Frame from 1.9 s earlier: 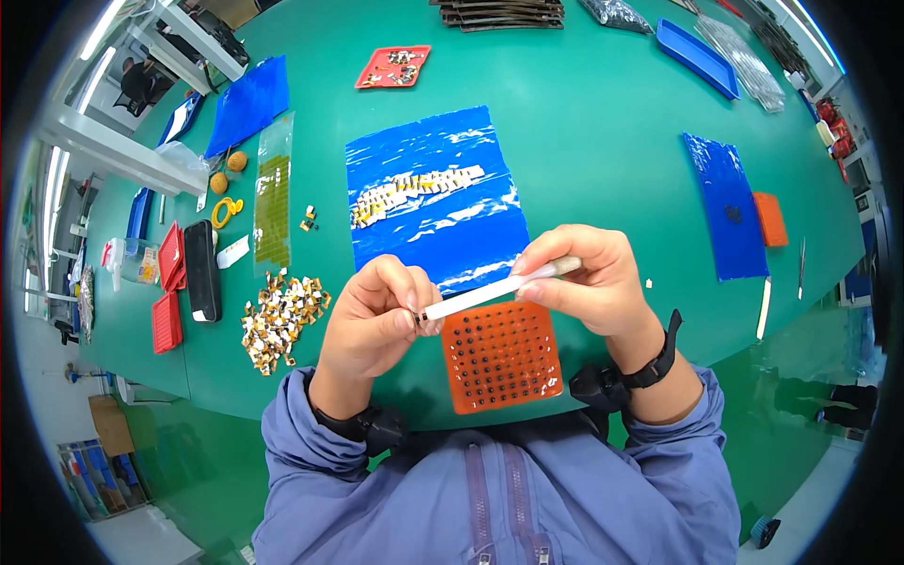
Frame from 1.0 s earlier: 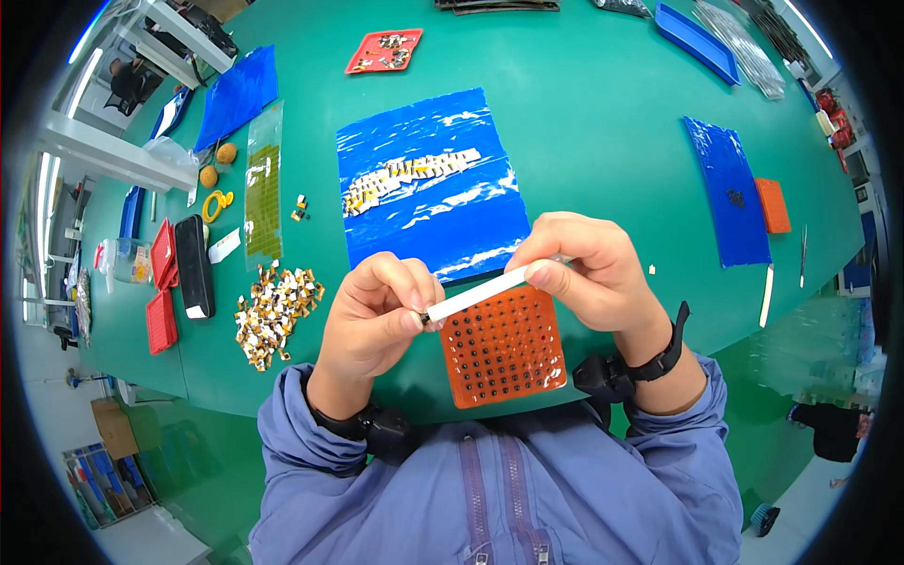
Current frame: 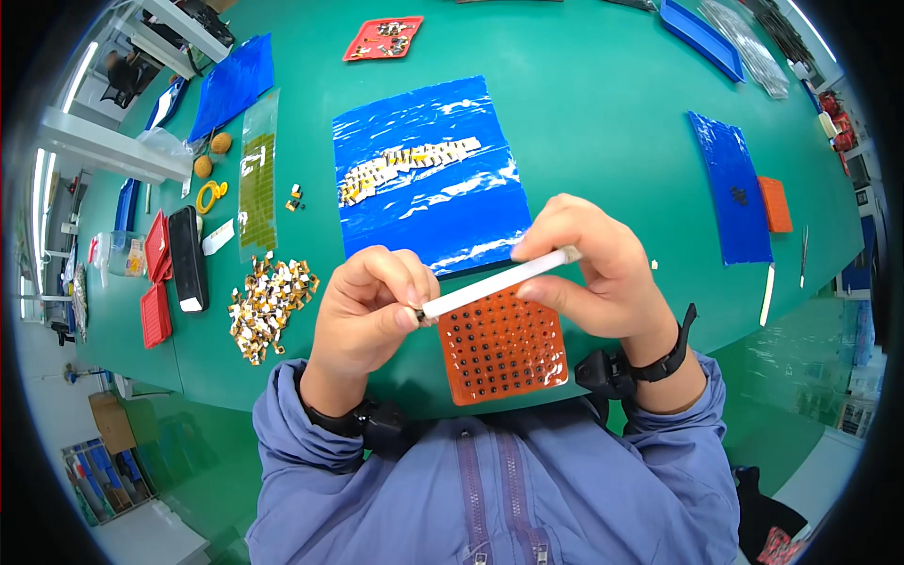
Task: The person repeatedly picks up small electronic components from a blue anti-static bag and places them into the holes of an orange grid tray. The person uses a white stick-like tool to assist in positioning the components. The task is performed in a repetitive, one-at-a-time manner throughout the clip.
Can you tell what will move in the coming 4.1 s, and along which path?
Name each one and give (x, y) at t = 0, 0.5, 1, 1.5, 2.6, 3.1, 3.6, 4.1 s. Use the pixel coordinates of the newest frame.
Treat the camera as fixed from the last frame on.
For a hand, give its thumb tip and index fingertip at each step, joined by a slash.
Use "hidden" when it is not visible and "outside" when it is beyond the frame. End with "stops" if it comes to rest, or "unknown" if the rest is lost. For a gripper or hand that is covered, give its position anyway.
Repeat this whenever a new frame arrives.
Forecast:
white stick tool: (499, 281) (496, 283) (492, 282) (508, 291) (551, 232) (507, 258) (492, 266) (490, 273)
small electronic component: hidden hidden hidden hidden (388, 191) (416, 288) (409, 288) (410, 302)
left hand: (414, 316)/(405, 303) (411, 317)/(403, 304) (409, 298)/(400, 287) (301, 279)/(293, 274) (387, 200)/(377, 197) (398, 282)/(397, 272) (395, 285)/(390, 279) (402, 295)/(398, 288)
right hand: (524, 278)/(525, 261) (522, 279)/(522, 262) (523, 277)/(518, 270) (486, 311)/(507, 291) (556, 224)/(553, 212) (534, 264)/(523, 242) (518, 266)/(512, 251) (519, 276)/(518, 260)

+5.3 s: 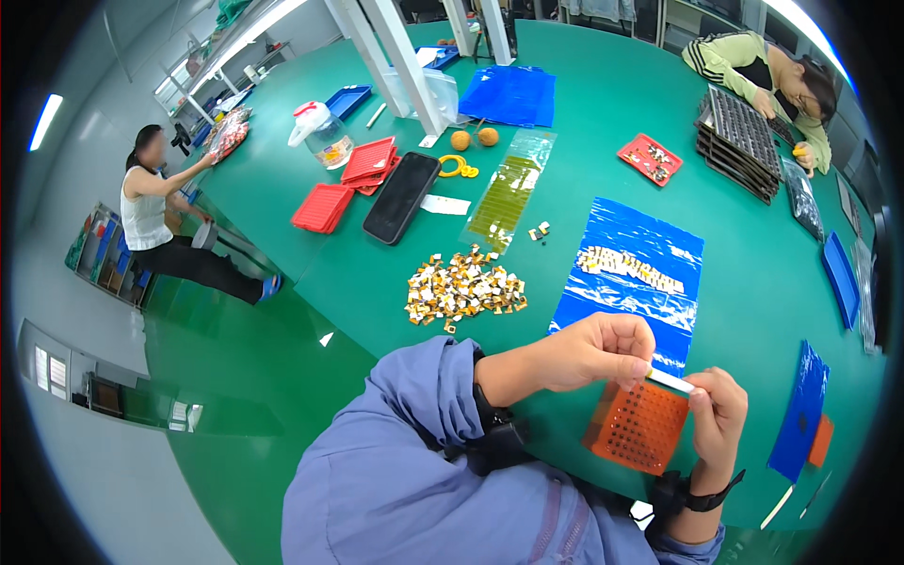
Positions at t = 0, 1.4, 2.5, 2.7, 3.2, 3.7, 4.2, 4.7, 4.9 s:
white stick tool: (686, 387) (708, 356) (699, 387) (702, 370) (682, 375) (676, 375) (676, 380) stops
small electronic component: hidden (591, 258) (641, 338) (641, 355) (631, 365) (629, 362) (630, 368) stops
left hand: (644, 371)/(643, 364) (589, 265)/(585, 256) (636, 332)/(638, 330) (632, 347)/(630, 340) (629, 358)/(624, 350) (626, 354)/(625, 348) (627, 363)/(624, 357) stops
right hand: (693, 389)/(689, 388) (712, 365)/(715, 361) (685, 389)/(698, 381) (712, 383)/(717, 369) (698, 386)/(700, 371) (690, 378)/(690, 369) (688, 385)/(691, 378) stops

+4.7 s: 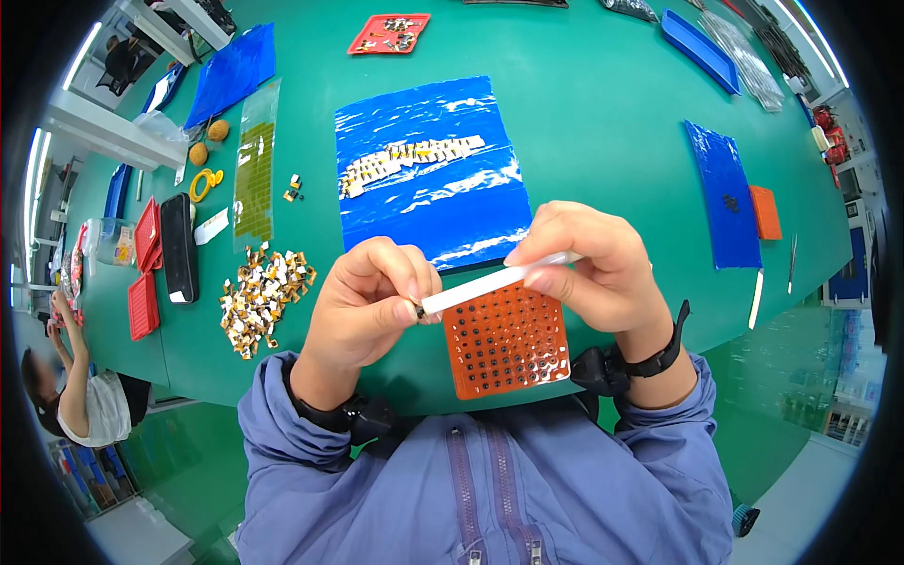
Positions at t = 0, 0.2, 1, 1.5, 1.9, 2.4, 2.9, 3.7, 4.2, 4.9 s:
white stick tool: (499, 280) (498, 278) (526, 270) (494, 298) (568, 179) (546, 196) (555, 200) (500, 253) (499, 257) (498, 262)
small electronic component: (420, 309) (417, 308) (419, 247) (450, 264) hidden hidden hidden hidden hidden hidden
small electronic component: hidden hidden hidden hidden hidden (350, 187) (379, 177) (409, 286) stops
left hand: (410, 307)/(402, 297) (408, 307)/(399, 297) (408, 241)/(403, 240) (442, 260)/(444, 253) (352, 236)/(351, 230) (344, 200)/(334, 186) (374, 193)/(360, 191) (393, 277)/(388, 270) (403, 285)/(394, 277) (403, 281)/(396, 277)
right hand: (523, 277)/(522, 259) (522, 273)/(521, 260) (505, 283)/(529, 270) (474, 305)/(500, 287) (587, 144)/(572, 157) (559, 159)/(552, 178) (565, 171)/(560, 178) (528, 256)/(519, 238) (527, 256)/(516, 243) (520, 255)/(519, 246)

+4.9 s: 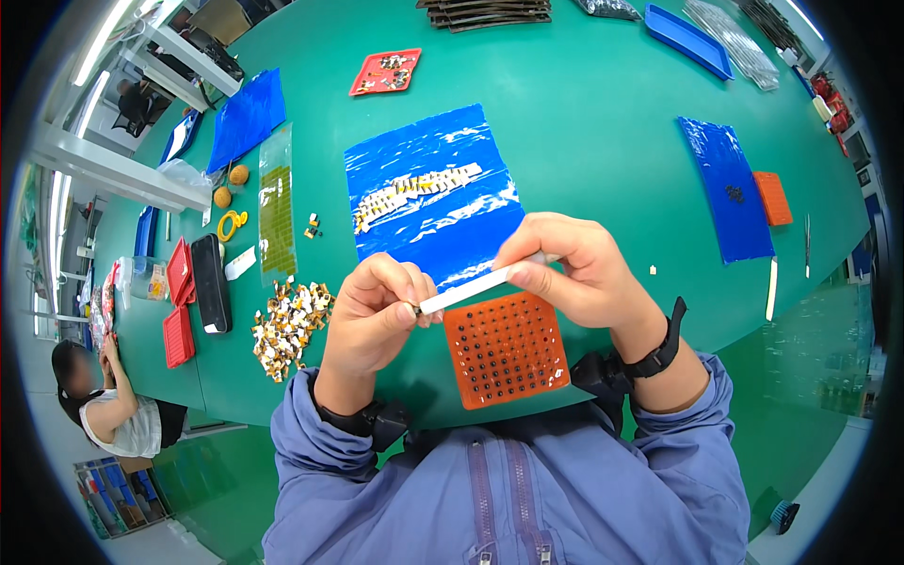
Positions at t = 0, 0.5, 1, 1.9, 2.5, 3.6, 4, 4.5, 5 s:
small electronic component: (417, 311) (415, 314) (419, 313) (383, 249) (333, 278) hidden hidden hidden hidden
left hand: (405, 304)/(400, 301) (404, 308)/(398, 303) (410, 308)/(405, 305) (375, 245)/(371, 240) (331, 264)/(327, 262) (395, 308)/(393, 299) (400, 307)/(396, 298) (410, 313)/(404, 303) (409, 311)/(402, 302)
right hand: (508, 273)/(507, 265) (509, 279)/(508, 271) (510, 278)/(511, 273) (481, 294)/(498, 285) (477, 301)/(502, 282) (513, 276)/(503, 259) (512, 273)/(503, 257) (507, 275)/(506, 267) (507, 280)/(503, 268)

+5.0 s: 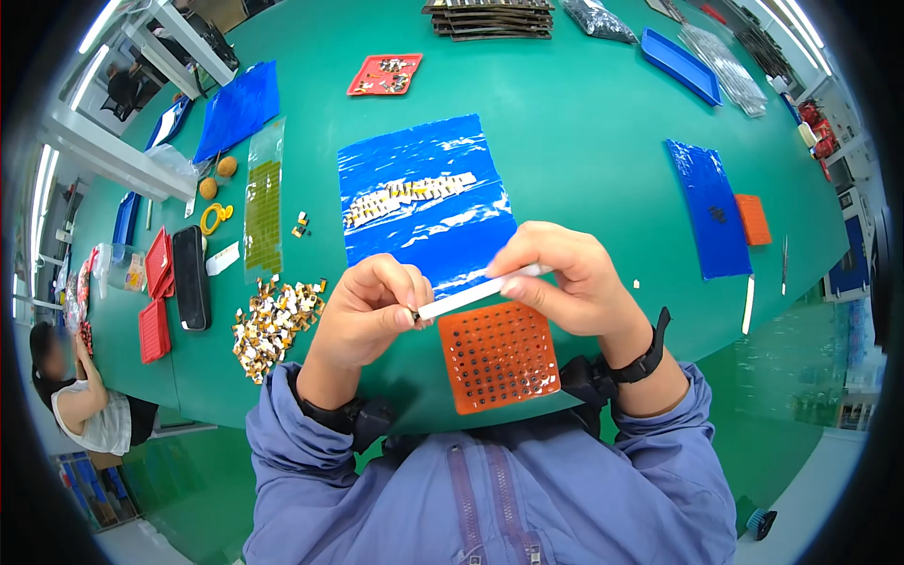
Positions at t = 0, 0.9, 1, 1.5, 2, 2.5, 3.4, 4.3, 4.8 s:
white stick tool: (486, 288) (487, 295) (487, 289) (490, 233) (514, 192) (516, 187) (538, 260) (518, 261) (498, 275)
small electronic component: (415, 316) (418, 315) (417, 309) (395, 252) hidden hidden hidden hidden hidden
small electronic component: hidden hidden hidden hidden hidden hidden (437, 272) (442, 283) (419, 306)
left hand: (409, 315)/(401, 305) (413, 313)/(405, 306) (413, 308)/(405, 299) (387, 256)/(381, 250) (347, 256)/(341, 250) (449, 190)/(441, 174) (432, 266)/(429, 263) (432, 279)/(429, 273) (405, 303)/(405, 297)
right hand: (505, 288)/(503, 276) (502, 285)/(495, 283) (500, 280)/(493, 277) (504, 231)/(497, 225) (532, 188)/(513, 199) (533, 181)/(516, 193) (535, 256)/(543, 251) (528, 272)/(529, 251) (519, 278)/(511, 260)

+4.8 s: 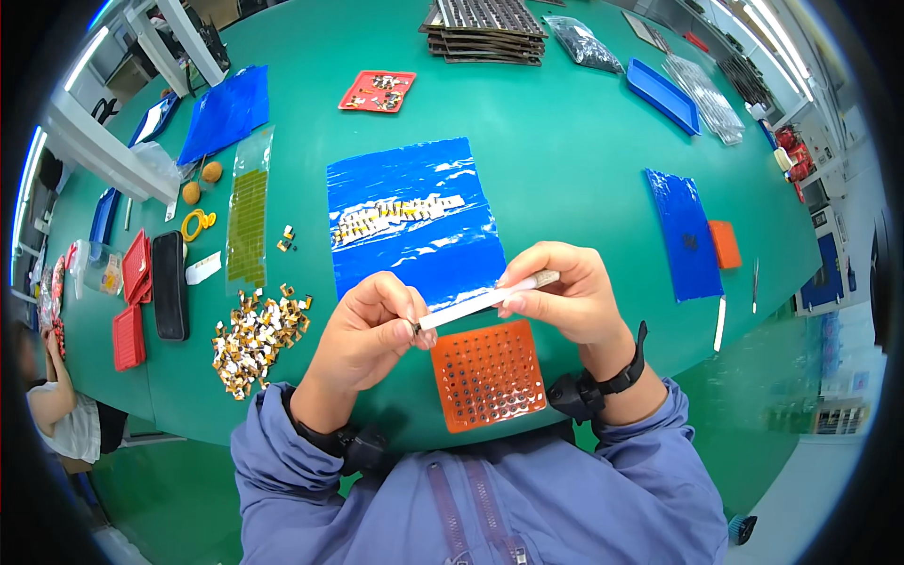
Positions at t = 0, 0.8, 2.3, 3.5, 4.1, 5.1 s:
white stick tool: (490, 298) (466, 305) (503, 238) (520, 206) (538, 266) (498, 295)
small electronic component: (415, 326) (374, 324) (381, 293) hidden hidden hidden
small electronic component: hidden hidden hidden (441, 204) (424, 295) (417, 311)
left hand: (403, 324)/(401, 317) (380, 308)/(364, 303) (378, 302)/(375, 299) (437, 211)/(426, 204) (417, 293)/(418, 291) (405, 304)/(399, 299)
right hand: (510, 301)/(503, 284) (484, 314)/(482, 300) (517, 241)/(504, 244) (530, 210)/(523, 203) (539, 266)/(543, 254) (517, 301)/(516, 283)

